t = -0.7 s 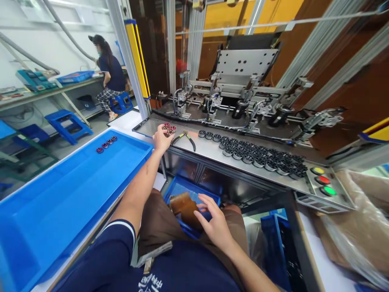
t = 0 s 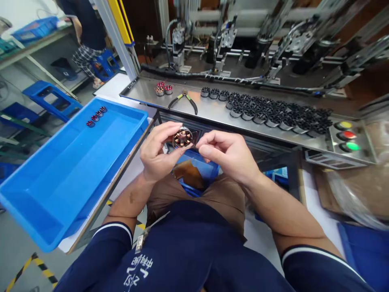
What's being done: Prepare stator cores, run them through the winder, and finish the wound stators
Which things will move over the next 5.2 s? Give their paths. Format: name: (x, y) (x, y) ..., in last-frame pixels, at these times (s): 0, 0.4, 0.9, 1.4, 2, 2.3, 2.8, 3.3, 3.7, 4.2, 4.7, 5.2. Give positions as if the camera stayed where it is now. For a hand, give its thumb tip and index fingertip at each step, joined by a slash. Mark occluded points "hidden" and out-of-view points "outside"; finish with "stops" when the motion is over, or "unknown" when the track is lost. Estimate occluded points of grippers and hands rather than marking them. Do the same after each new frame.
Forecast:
copper-wound stator: (183, 139) (197, 151) (205, 151) (208, 155) (208, 159) (207, 154) (213, 163) (208, 163) (207, 164) (205, 164) (203, 159) (205, 161)
left hand: (192, 148)/(180, 127) (207, 163)/(200, 140) (215, 165)/(205, 142) (211, 167)/(214, 143) (214, 173)/(212, 141) (209, 165)/(210, 145) (217, 176)/(216, 152) (217, 173)/(215, 152) (212, 171)/(214, 153) (213, 174)/(212, 152) (211, 170)/(209, 148) (213, 173)/(213, 150)
right hand: (195, 147)/(199, 148) (221, 172)/(226, 177) (201, 178)/(199, 175) (226, 153)/(220, 161) (215, 164)/(222, 176) (212, 170)/(217, 180) (216, 168)/(223, 170) (217, 166)/(219, 168) (216, 165)/(221, 161) (219, 158)/(220, 165) (213, 164)/(213, 166) (219, 162)/(218, 169)

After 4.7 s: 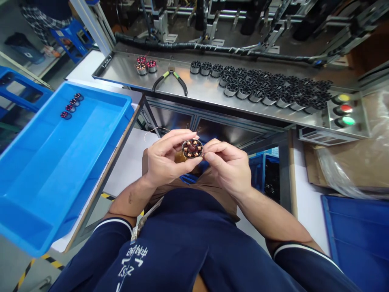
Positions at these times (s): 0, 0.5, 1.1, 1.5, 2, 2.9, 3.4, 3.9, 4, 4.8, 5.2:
copper-wound stator: (193, 148) (195, 151) (196, 154) (198, 152) (202, 159) (204, 152) (205, 145) (206, 140) (206, 141) (208, 145) (210, 151)
left hand: (203, 160)/(200, 135) (205, 163)/(203, 137) (204, 165)/(206, 142) (207, 160)/(208, 138) (210, 171)/(212, 150) (218, 173)/(209, 139) (199, 148)/(204, 141) (199, 145)/(206, 135) (196, 147)/(204, 135) (204, 159)/(203, 142) (203, 173)/(193, 144)
right hand: (205, 153)/(205, 155) (211, 150)/(210, 158) (207, 157)/(206, 157) (209, 161)/(207, 165) (205, 175)/(201, 162) (216, 154)/(215, 156) (217, 144)/(217, 151) (218, 143)/(217, 149) (218, 141)/(217, 149) (220, 146)/(220, 154) (221, 145)/(222, 154)

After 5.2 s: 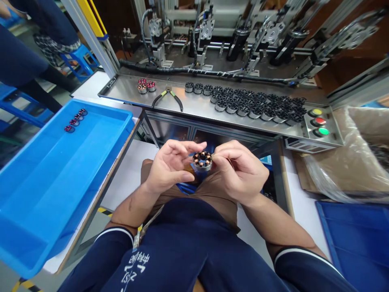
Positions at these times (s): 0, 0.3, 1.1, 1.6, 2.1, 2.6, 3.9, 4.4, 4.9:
copper-wound stator: (202, 161) (202, 160) (202, 166) (203, 168) (203, 168) (203, 170) (196, 161) (198, 159) (190, 145)
left hand: (196, 180)/(187, 154) (202, 169)/(203, 160) (208, 181)/(200, 153) (196, 173)/(200, 156) (204, 176)/(204, 161) (183, 163)/(195, 151) (188, 139)/(216, 169) (200, 170)/(201, 145) (193, 157)/(191, 139)
right hand: (212, 155)/(213, 162) (211, 161)/(212, 166) (204, 157)/(206, 165) (210, 164)/(212, 169) (210, 180)/(216, 165) (211, 162)/(209, 170) (210, 147)/(212, 159) (211, 145)/(212, 154) (195, 154)/(196, 162)

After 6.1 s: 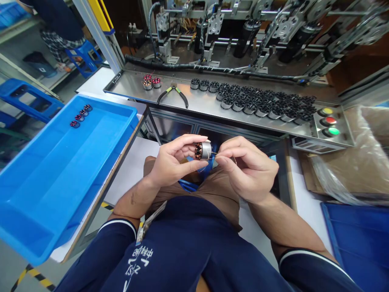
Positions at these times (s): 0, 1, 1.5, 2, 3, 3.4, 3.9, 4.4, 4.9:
copper-wound stator: (203, 151) (175, 161) (150, 148) (163, 150) (179, 147) (180, 147) (179, 149) (177, 151) (179, 155)
green and black cutting pliers: (173, 92) (173, 92) (172, 89) (231, 145) (199, 171) (199, 170) (200, 171) (196, 172) (197, 171)
left hand: (210, 167)/(209, 139) (181, 170)/(183, 152) (153, 151)/(152, 138) (166, 151)/(164, 141) (185, 157)/(180, 137) (187, 156)/(181, 137) (185, 156)/(182, 138) (181, 155)/(181, 145) (183, 161)/(183, 149)
right hand: (214, 154)/(215, 161) (196, 128)/(203, 129) (173, 88)/(180, 95) (245, 151)/(237, 143) (201, 184)/(193, 158) (202, 184)/(194, 159) (203, 182)/(194, 159) (200, 185)/(190, 159) (201, 183)/(191, 157)

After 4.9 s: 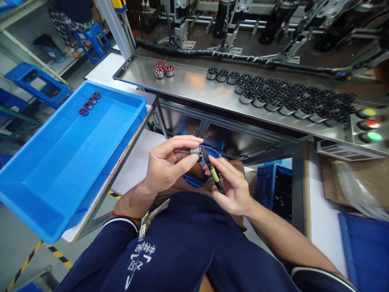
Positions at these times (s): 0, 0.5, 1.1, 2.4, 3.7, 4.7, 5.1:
copper-wound stator: (196, 152) (194, 155) (195, 149) (191, 150) (155, 147) (75, 118) (77, 117)
green and black cutting pliers: (212, 170) (216, 162) (222, 178) (218, 172) (189, 83) stops
left hand: (199, 159)/(201, 146) (197, 164)/(197, 147) (193, 157)/(202, 145) (188, 156)/(194, 142) (147, 152)/(156, 124) (85, 114)/(74, 111) (128, 82)/(124, 74)
right hand: (213, 182)/(206, 155) (216, 178)/(209, 150) (228, 205)/(214, 168) (219, 194)/(208, 163) (187, 89)/(192, 83) (187, 85)/(191, 88) (184, 89)/(190, 88)

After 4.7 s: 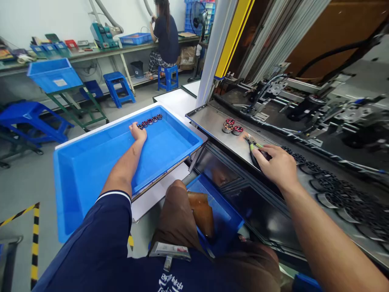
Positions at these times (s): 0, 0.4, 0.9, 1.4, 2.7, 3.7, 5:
green and black cutting pliers: (255, 147) (255, 147) (257, 149) (269, 154) stops
copper-wound stator: (227, 127) (227, 127) (224, 126) (259, 184) (324, 283) outside (291, 280)
left hand: (146, 127)/(140, 121) (198, 122)/(197, 115) (229, 131)/(227, 113) (263, 200)/(252, 166) outside/(323, 239) outside outside/(322, 284)
right hand: (254, 150)/(253, 151) (249, 151)/(253, 152) (251, 149)/(258, 153) (279, 185)/(269, 172) outside outside outside/(304, 279)

